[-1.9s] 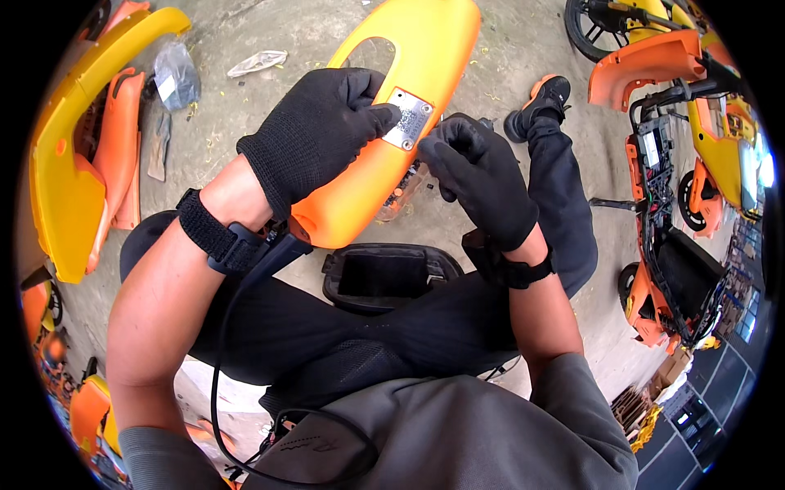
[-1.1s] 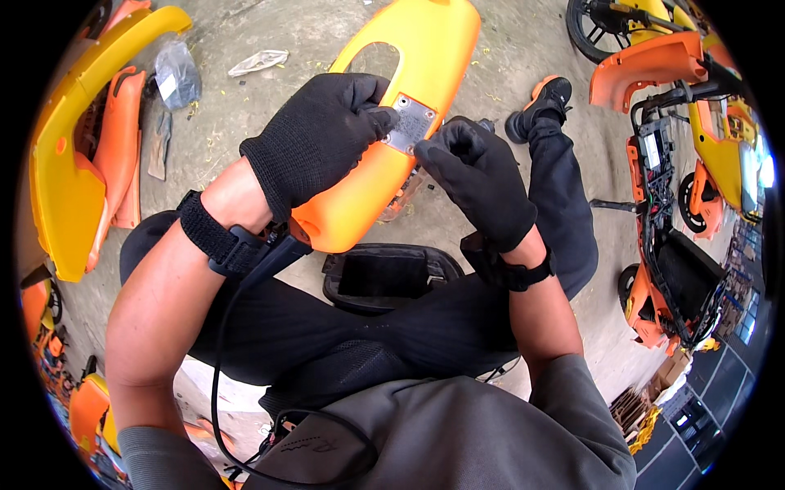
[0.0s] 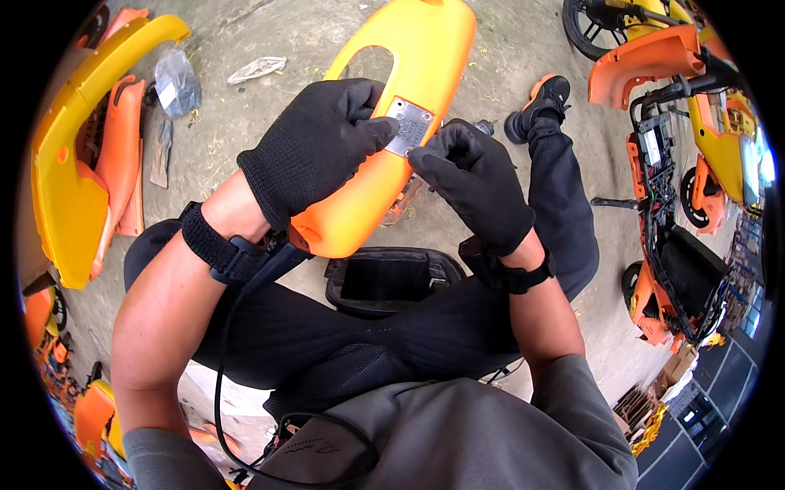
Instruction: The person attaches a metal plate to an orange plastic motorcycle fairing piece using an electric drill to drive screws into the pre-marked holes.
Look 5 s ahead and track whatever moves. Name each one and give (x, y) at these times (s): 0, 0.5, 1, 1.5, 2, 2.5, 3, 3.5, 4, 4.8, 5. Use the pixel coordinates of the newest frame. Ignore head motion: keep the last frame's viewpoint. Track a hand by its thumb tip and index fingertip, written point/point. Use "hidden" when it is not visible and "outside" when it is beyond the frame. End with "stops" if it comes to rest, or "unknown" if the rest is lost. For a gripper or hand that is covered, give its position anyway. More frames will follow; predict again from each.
right hand: (415, 161)/(427, 167) (414, 156)/(423, 170) (405, 164)/(421, 178) (422, 151)/(429, 170) (419, 154)/(427, 171) (418, 154)/(426, 171) (419, 154)/(427, 170) (414, 156)/(429, 173) (415, 154)/(426, 171) (423, 144)/(423, 167) (421, 147)/(422, 169)

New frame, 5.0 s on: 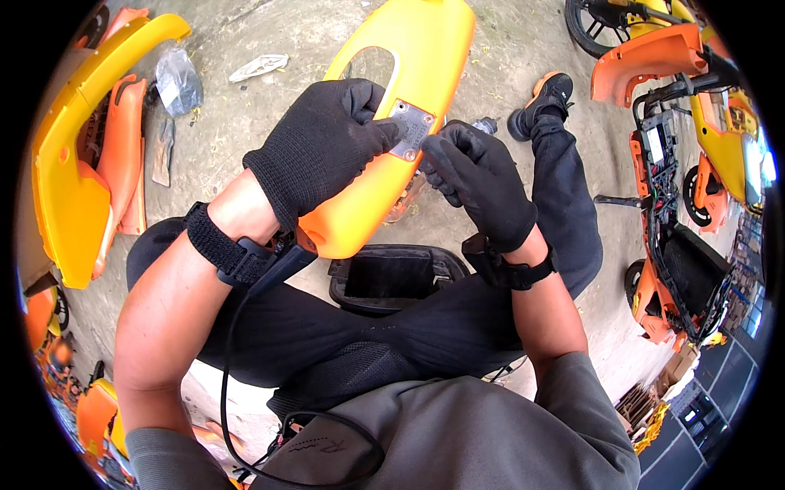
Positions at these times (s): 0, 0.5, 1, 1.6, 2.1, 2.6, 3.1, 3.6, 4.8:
right hand: (426, 144)/(427, 166) (422, 144)/(429, 169) (417, 143)/(428, 169) (425, 139)/(436, 166) (422, 141)/(434, 166) (422, 151)/(432, 165) (419, 166)/(428, 171) stops

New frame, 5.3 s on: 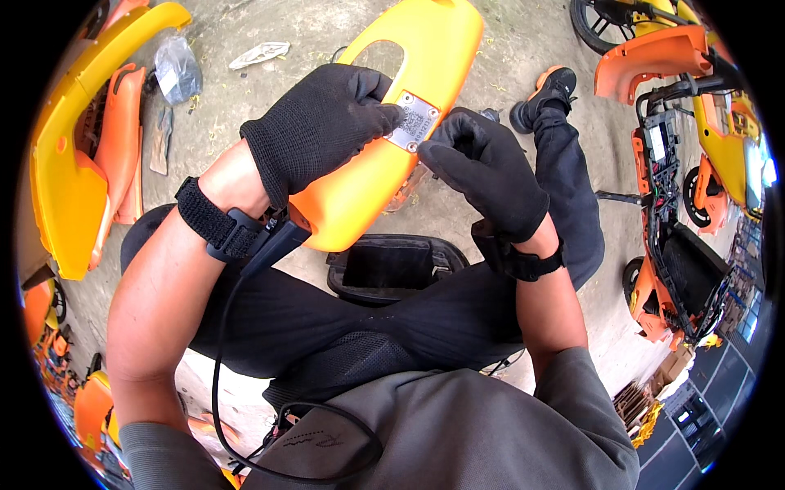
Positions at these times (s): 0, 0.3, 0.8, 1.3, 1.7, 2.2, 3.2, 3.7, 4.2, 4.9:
orange-yellow plastic fairing piece with oval opening: (392, 120) (361, 104) (310, 118) (291, 132) (304, 125) (300, 127) (312, 138) (310, 139) (350, 106) (372, 103)
small metal plate with QR code: (412, 121) (390, 73) (334, 65) (285, 69) (311, 68) (305, 69) (328, 78) (342, 80) (367, 82) (386, 116)
left hand: (399, 120)/(389, 120) (365, 73)/(367, 72) (323, 44)/(323, 57) (233, 64)/(252, 53) (272, 54)/(281, 46) (263, 60)/(271, 50) (252, 74)/(265, 72) (249, 70)/(266, 73) (349, 88)/(351, 86) (376, 112)/(372, 115)
right hand: (425, 152)/(433, 157) (480, 89)/(472, 105) (401, 151)/(399, 142) (362, 195)/(366, 183) (383, 156)/(389, 138) (372, 191)/(372, 188) (401, 137)/(402, 137) (406, 144)/(410, 143) (448, 112)/(448, 97) (428, 138)/(427, 106)

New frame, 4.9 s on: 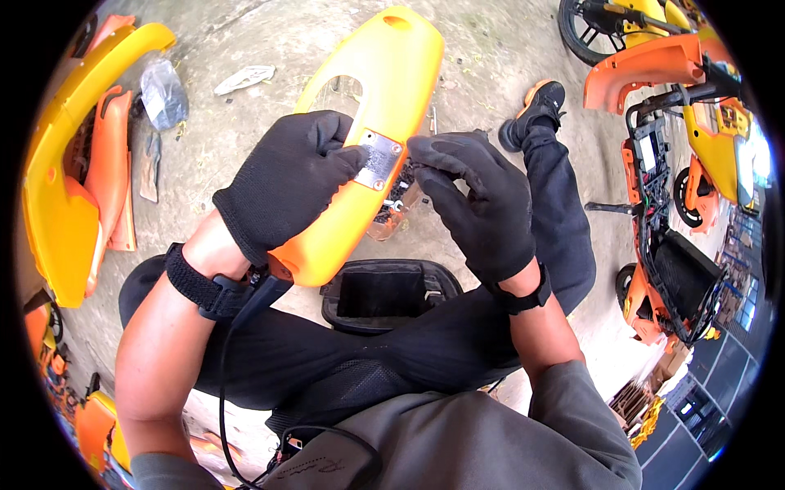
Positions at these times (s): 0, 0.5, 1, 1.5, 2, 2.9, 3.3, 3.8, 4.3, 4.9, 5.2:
orange-yellow plastic fairing piece with oval opening: (362, 147) (369, 152) (373, 150) (370, 153) (367, 156) (363, 157) (378, 147) (358, 132) (345, 127) (340, 124) (333, 121)
small metal plate with QR code: (377, 160) (383, 172) (383, 174) (381, 175) (380, 175) (377, 173) (390, 162) (378, 148) (366, 132) (366, 126) (356, 125)
gray cordless drill: (475, 162) (475, 162) (475, 162) (475, 162) (475, 162) (475, 162) (475, 162) (478, 156) (562, 88) (689, 160) (691, 171)
small black screw: hidden (404, 165) (402, 168) (397, 167) (398, 166) (399, 161) (411, 150) (397, 134) (389, 113) (391, 115) (377, 111)
left hand: (366, 158)/(362, 158) (372, 165)/(361, 161) (375, 169)/(363, 164) (370, 167)/(359, 165) (369, 169)/(358, 169) (367, 174)/(364, 169) (362, 164)/(360, 165) (361, 153)/(366, 143) (354, 140)/(362, 123) (351, 131)/(362, 115) (346, 135)/(350, 120)
right hand: (420, 183)/(418, 152) (414, 185)/(414, 157) (411, 180)/(415, 160) (403, 185)/(409, 163) (406, 185)/(410, 163) (438, 164)/(448, 127) (481, 147)/(492, 145) (470, 178)/(490, 158) (540, 95)/(536, 82) (704, 168)/(657, 101) (680, 158)/(636, 95)

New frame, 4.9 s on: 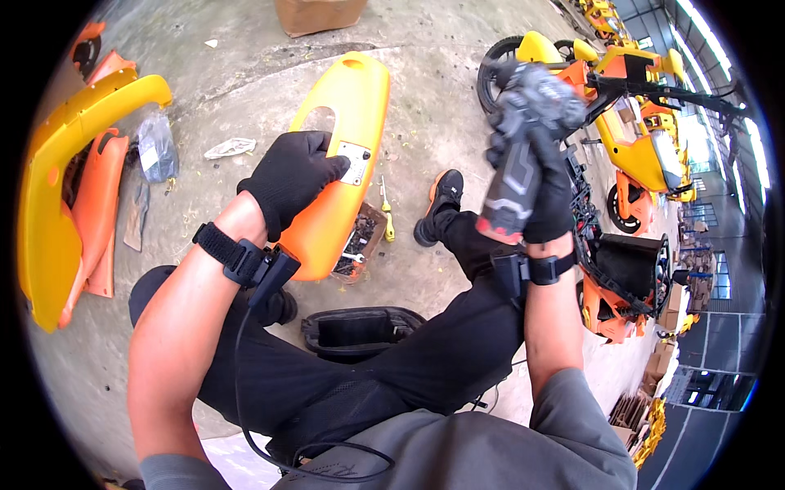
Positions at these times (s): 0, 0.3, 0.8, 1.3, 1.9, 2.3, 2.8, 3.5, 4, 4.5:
orange-yellow plastic fairing piece with oval opening: (336, 162) (330, 161) (330, 156) (337, 165) (340, 171) (335, 171) (340, 176) stops
small metal plate with QR code: (352, 163) (344, 164) (343, 164) (348, 173) (350, 179) (346, 177) (352, 182) stops
gray cordless drill: (530, 129) (532, 129) (499, 119) (463, 152) (434, 180) (427, 181) (418, 202) stops
small black screw: (367, 156) (357, 155) (356, 158) (360, 166) (361, 173) (357, 171) (364, 178) stops
left hand: (345, 163)/(348, 158) (340, 168)/(339, 162) (341, 165)/(339, 164) (346, 175)/(341, 172) (343, 180)/(339, 177) (337, 177)/(335, 176) (344, 180)/(335, 184) stops
right hand: (548, 131)/(515, 113) (531, 134)/(501, 115) (477, 182)/(463, 160) (455, 214)/(446, 176) (439, 234)/(427, 210) (440, 242)/(432, 222) (436, 245)/(426, 212) (438, 244)/(431, 216) stops

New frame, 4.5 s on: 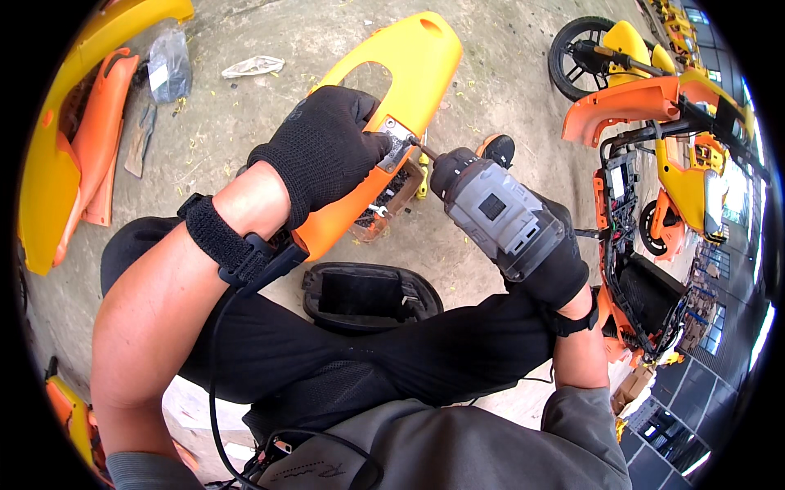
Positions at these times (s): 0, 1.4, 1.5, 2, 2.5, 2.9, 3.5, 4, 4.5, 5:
orange-yellow plastic fairing piece with oval opening: (381, 132) (420, 137) (402, 135) (408, 151) (412, 127) (403, 127) (415, 138) stops
small metal plate with QR code: (394, 145) (404, 158) (385, 157) (391, 168) (398, 153) (389, 154) (394, 163) stops
gray cordless drill: (497, 214) (488, 238) (478, 236) (468, 248) (491, 222) (490, 222) (477, 244) stops
small black screw: (413, 141) (419, 166) (400, 166) (407, 162) (414, 157) (407, 158) (405, 172) (403, 172) hidden hidden
left hand: (385, 140)/(375, 139) (386, 151)/(378, 132) (384, 151)/(375, 137) (399, 162)/(389, 149) (398, 143)/(372, 141) (404, 145)/(382, 136) (396, 152)/(396, 130) (396, 159)/(390, 136) (396, 162)/(394, 145) (387, 154)/(389, 137)

